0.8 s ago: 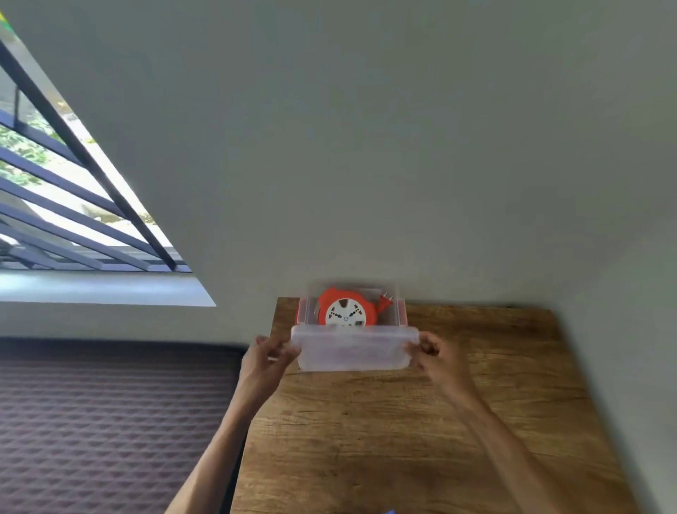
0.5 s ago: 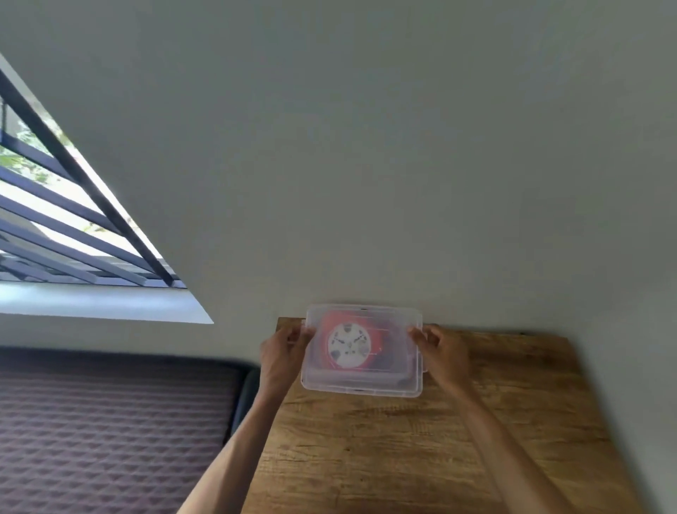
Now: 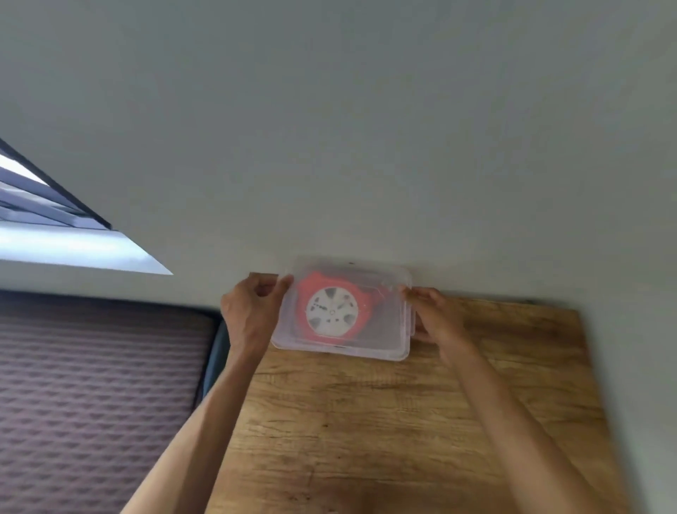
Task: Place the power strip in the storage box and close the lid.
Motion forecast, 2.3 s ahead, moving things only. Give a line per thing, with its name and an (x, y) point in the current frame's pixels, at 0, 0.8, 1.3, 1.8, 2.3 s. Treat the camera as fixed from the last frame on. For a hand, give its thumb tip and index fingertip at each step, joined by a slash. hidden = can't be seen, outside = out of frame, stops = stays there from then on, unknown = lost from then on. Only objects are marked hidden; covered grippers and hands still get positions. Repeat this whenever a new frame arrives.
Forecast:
left hand: (286, 273)/(277, 281) (279, 280)/(294, 306) (276, 277)/(269, 309) (282, 284)/(276, 290) (287, 292)/(279, 297)
right hand: (399, 285)/(403, 292) (386, 304)/(398, 305) (390, 298)/(402, 302) (401, 304)/(400, 300) (398, 299)/(405, 309)

